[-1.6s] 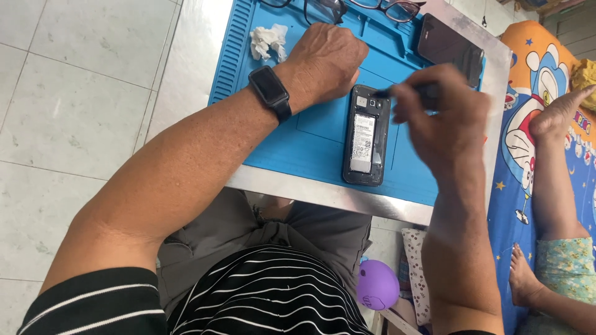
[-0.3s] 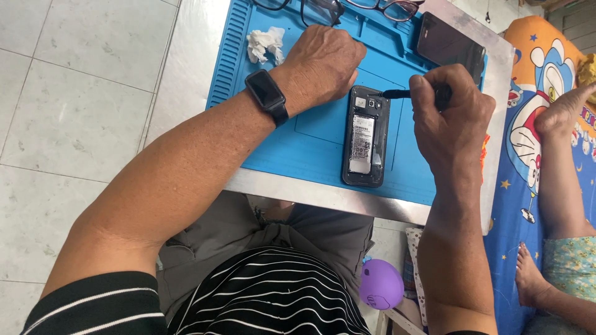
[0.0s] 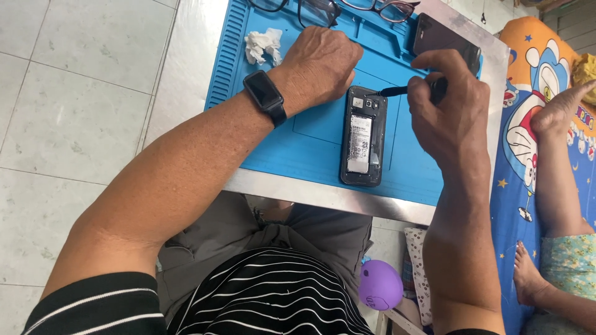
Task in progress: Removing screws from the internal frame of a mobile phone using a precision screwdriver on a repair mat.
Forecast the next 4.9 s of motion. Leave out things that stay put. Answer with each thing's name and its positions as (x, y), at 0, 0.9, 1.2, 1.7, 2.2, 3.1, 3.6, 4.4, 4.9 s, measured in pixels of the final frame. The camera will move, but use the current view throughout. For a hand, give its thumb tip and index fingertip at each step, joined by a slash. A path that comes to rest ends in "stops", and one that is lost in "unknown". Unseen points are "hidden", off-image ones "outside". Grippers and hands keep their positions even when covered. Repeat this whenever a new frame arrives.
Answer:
black precision screwdriver: (412, 89) (411, 90) (410, 91) (408, 86) (409, 87) (408, 85) (403, 74) (407, 82) (407, 85)
right hand: (419, 81)/(415, 67) (402, 81)/(411, 61) (402, 83)/(409, 62) (402, 80)/(405, 60) (402, 79)/(407, 58) (398, 79)/(403, 65) (398, 76)/(397, 42) (415, 80)/(407, 49) (403, 84)/(395, 56)

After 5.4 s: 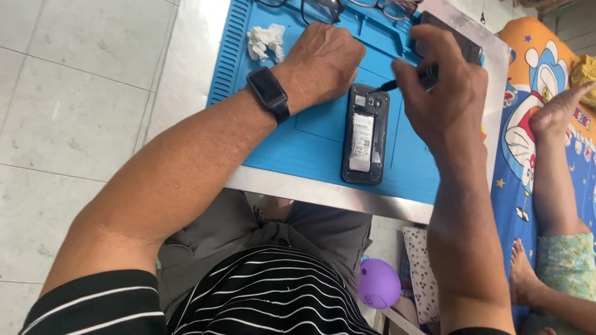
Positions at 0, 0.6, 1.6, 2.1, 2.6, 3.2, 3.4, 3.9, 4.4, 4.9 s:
right hand: (398, 62)/(411, 37) (402, 65)/(409, 40) (415, 87)/(410, 38) (416, 73)/(422, 34) (404, 77)/(413, 28) (407, 60)/(415, 43) (403, 76)/(403, 39) (406, 58)/(414, 43) (415, 83)/(411, 40) (411, 71)/(416, 38)

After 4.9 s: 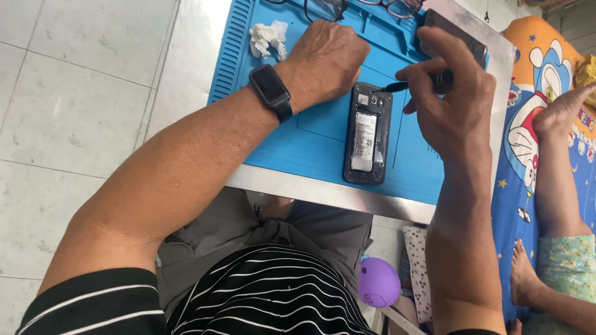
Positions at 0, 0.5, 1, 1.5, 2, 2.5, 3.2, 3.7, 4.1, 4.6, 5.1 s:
right hand: (414, 69)/(420, 36) (409, 78)/(410, 41) (402, 71)/(402, 42) (408, 64)/(412, 50) (411, 85)/(415, 37) (412, 78)/(415, 49) (406, 81)/(422, 38) (420, 85)/(424, 38) (417, 89)/(421, 34) (413, 65)/(421, 46) (413, 84)/(420, 32)

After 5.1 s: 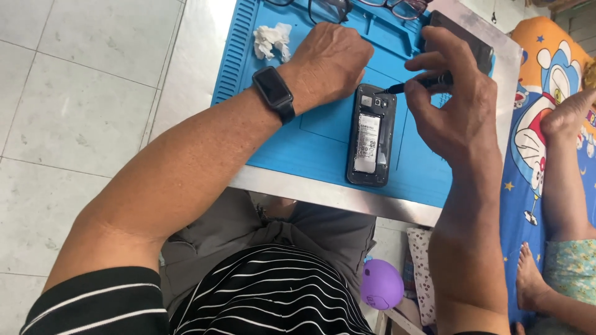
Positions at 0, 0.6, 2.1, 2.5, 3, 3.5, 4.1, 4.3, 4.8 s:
black precision screwdriver: (419, 83) (417, 80) (429, 71) (429, 70) (426, 73) (429, 74) (435, 75) (424, 75) (425, 78)
left hand: (358, 67)/(352, 67) (358, 68)/(351, 67) (345, 50)/(345, 59) (337, 47)/(338, 52) (324, 46)/(334, 55) (338, 45)/(339, 56) (352, 50)/(343, 55) stops
right hand: (417, 85)/(424, 34) (425, 86)/(419, 34) (420, 71)/(417, 29) (427, 77)/(425, 25) (416, 66)/(423, 35) (425, 71)/(427, 33) (429, 87)/(431, 35) (409, 67)/(423, 37) (417, 79)/(418, 36)

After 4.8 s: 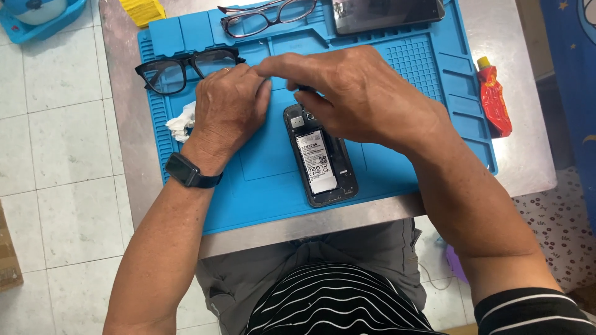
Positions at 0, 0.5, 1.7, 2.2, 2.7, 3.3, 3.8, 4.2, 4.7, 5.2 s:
black precision screwdriver: (306, 89) (308, 85) (339, 70) (339, 70) (340, 74) (329, 72) (340, 76) (342, 74) (349, 80) (344, 72)
left hand: (264, 81)/(258, 85) (260, 79)/(265, 74) (227, 48)/(230, 42) (235, 60)/(233, 44) unknown
right hand: (305, 91)/(261, 65) (304, 82)/(275, 60) (314, 60)/(305, 42) (316, 62)/(308, 43) (333, 74)/(306, 51) (313, 69)/(300, 37) (339, 81)/(313, 47) (347, 76)/(314, 43) (333, 76)/(322, 49) (328, 76)/(316, 40)

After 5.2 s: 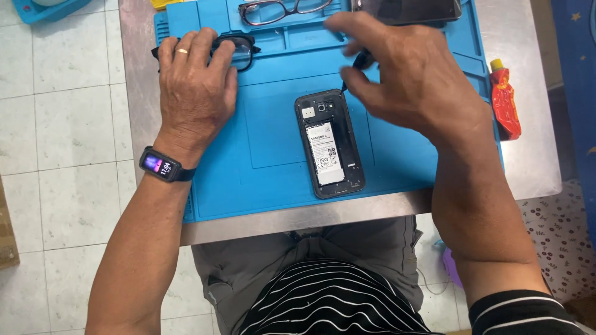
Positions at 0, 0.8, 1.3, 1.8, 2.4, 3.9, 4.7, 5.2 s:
black precision screwdriver: (361, 61) (357, 67) (356, 67) (360, 65) (367, 84) (356, 103) (351, 108) (341, 100)
left hand: (228, 63)/(229, 45) (228, 58)/(231, 45) (269, 85)/(264, 96) (288, 73)/(274, 79) (292, 74)/(278, 78) (296, 74)/(283, 74) stops
right hand: (344, 65)/(336, 27) (333, 63)/(327, 43) (337, 62)/(324, 40) (345, 57)/(336, 25) (368, 59)/(366, 24) (363, 83)/(359, 67) (349, 94)/(339, 75) (335, 89)/(321, 61)

